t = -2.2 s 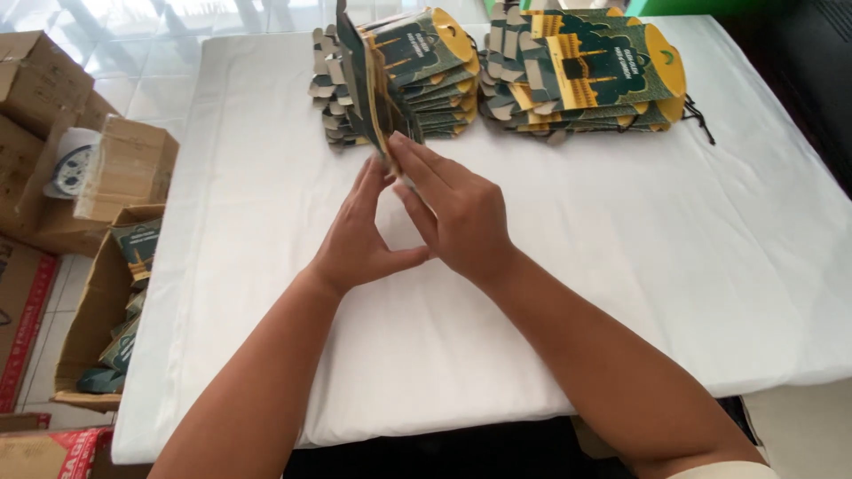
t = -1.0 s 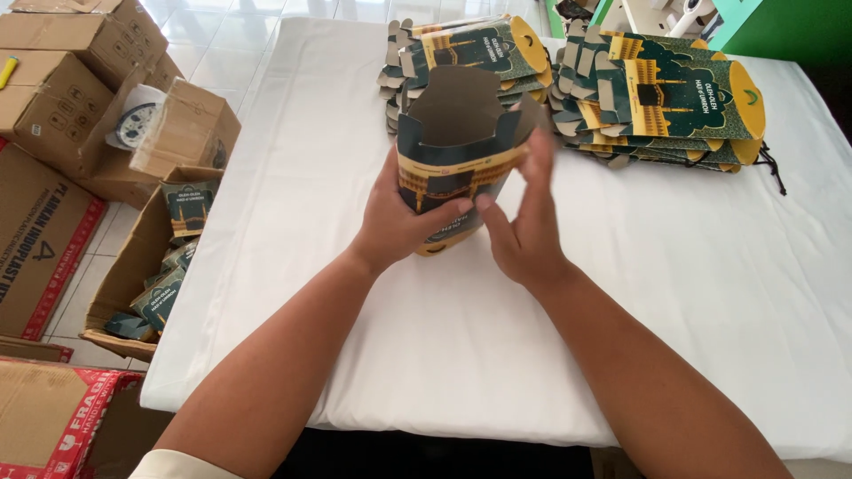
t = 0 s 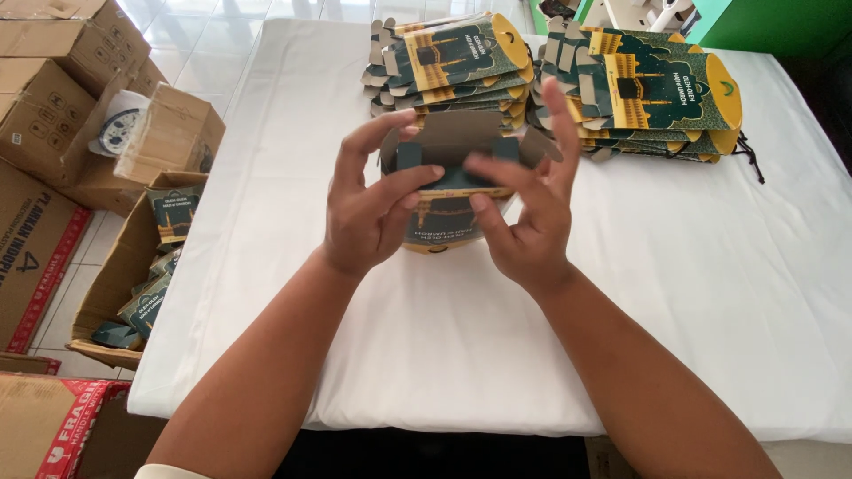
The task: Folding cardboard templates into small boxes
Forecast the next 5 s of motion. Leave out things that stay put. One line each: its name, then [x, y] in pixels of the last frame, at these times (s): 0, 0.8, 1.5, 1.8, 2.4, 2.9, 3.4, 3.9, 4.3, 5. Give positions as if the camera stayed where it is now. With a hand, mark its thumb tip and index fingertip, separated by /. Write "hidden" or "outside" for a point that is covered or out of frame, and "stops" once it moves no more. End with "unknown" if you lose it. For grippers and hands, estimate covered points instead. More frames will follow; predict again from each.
green and yellow cardboard gift box: [447, 186] [448, 184] [444, 173] [447, 170] [460, 170] [465, 171] [469, 171] [457, 150] [463, 161] [446, 176]
left hand: [409, 190]/[436, 173] [400, 174]/[426, 162] [406, 153]/[423, 133] [450, 217]/[453, 148] [461, 222]/[447, 170] [455, 219]/[448, 197] [435, 216]/[407, 119] [399, 167]/[381, 110] [453, 209]/[433, 165] [454, 231]/[455, 190]
right hand: [483, 191]/[478, 160] [497, 175]/[480, 170] [473, 217]/[488, 177] [459, 219]/[498, 173] [484, 198]/[481, 178] [478, 205]/[473, 194] [448, 227]/[481, 192] [503, 171]/[512, 149] [509, 159]/[489, 141] [473, 224]/[454, 187]

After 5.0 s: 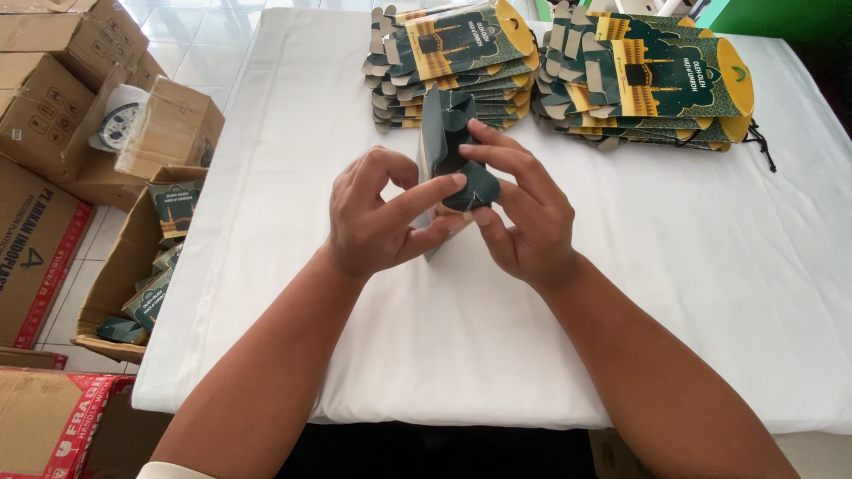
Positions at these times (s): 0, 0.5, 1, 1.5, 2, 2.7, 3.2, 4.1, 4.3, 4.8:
green and yellow cardboard gift box: [450, 166] [447, 165] [448, 160] [448, 147] [479, 152] [477, 168] [474, 165] [449, 162] stops
left hand: [458, 223]/[459, 180] [460, 214]/[454, 197] [464, 215]/[450, 201] [458, 186]/[428, 149] [439, 179]/[439, 153] [460, 196]/[431, 191] [458, 194]/[427, 192] [463, 198]/[453, 152] [466, 189]/[461, 160] [464, 188]/[452, 170]
right hand: [478, 215]/[459, 178] [474, 206]/[475, 195] [481, 231]/[449, 198] [500, 297]/[448, 167] [509, 170]/[504, 135] [473, 174]/[482, 188] [472, 179]/[486, 194] [466, 179]/[468, 145] [469, 173]/[477, 154] [462, 182]/[466, 147]

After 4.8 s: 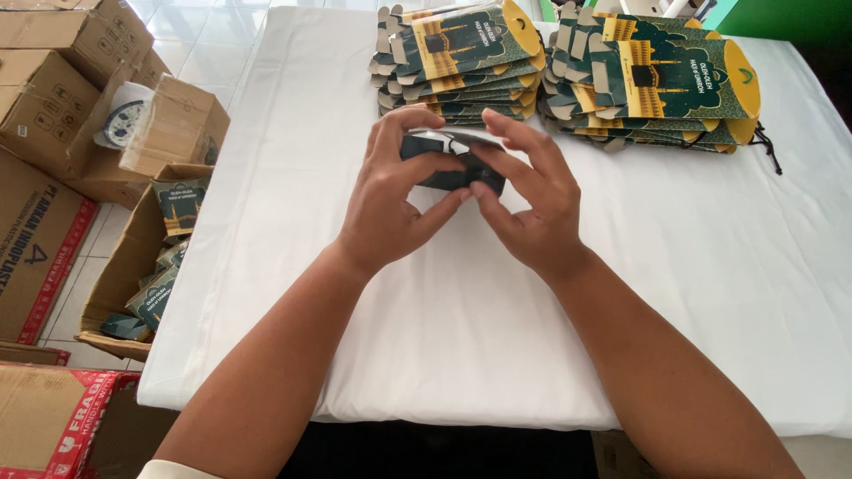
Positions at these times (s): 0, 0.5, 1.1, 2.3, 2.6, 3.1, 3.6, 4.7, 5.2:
green and yellow cardboard gift box: [453, 160] [438, 150] [453, 141] [454, 132] [451, 142] [468, 173] [469, 171] [463, 145] [471, 172]
left hand: [471, 188]/[459, 169] [452, 165]/[446, 164] [455, 172]/[450, 141] [456, 204]/[421, 105] [481, 222]/[444, 127] [476, 224]/[452, 176] [472, 220]/[445, 176] [466, 213]/[435, 118] [462, 204]/[448, 144]
right hand: [469, 181]/[474, 146] [467, 181]/[471, 151] [486, 165]/[491, 138] [471, 181]/[495, 140] [486, 202]/[478, 162] [486, 187]/[490, 144] [482, 182]/[494, 141] [468, 195]/[509, 119] [485, 205]/[508, 125]

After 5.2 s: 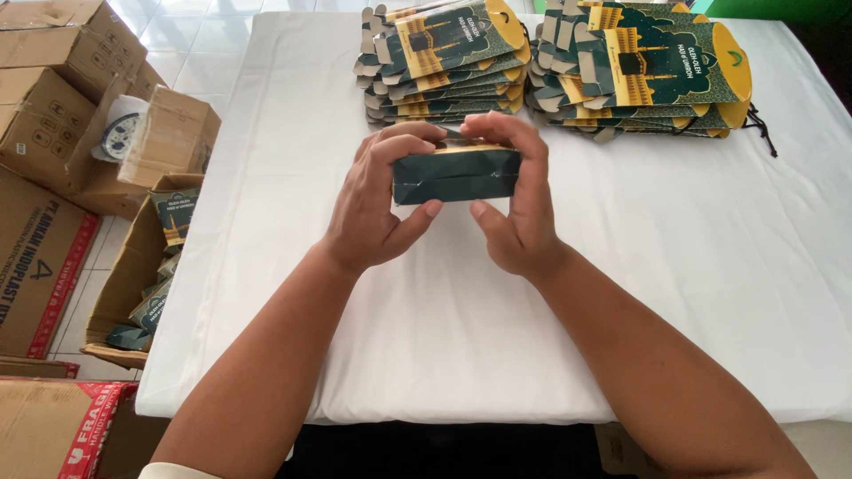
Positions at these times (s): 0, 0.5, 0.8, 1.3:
green and yellow cardboard gift box: [455, 169] [450, 172] [451, 171] [430, 79]
left hand: [448, 201]/[432, 142] [446, 214]/[430, 154] [461, 207]/[436, 150] [380, 133]/[346, 112]
right hand: [472, 201]/[489, 119] [466, 201]/[471, 156] [467, 197]/[473, 154] [510, 126]/[574, 76]

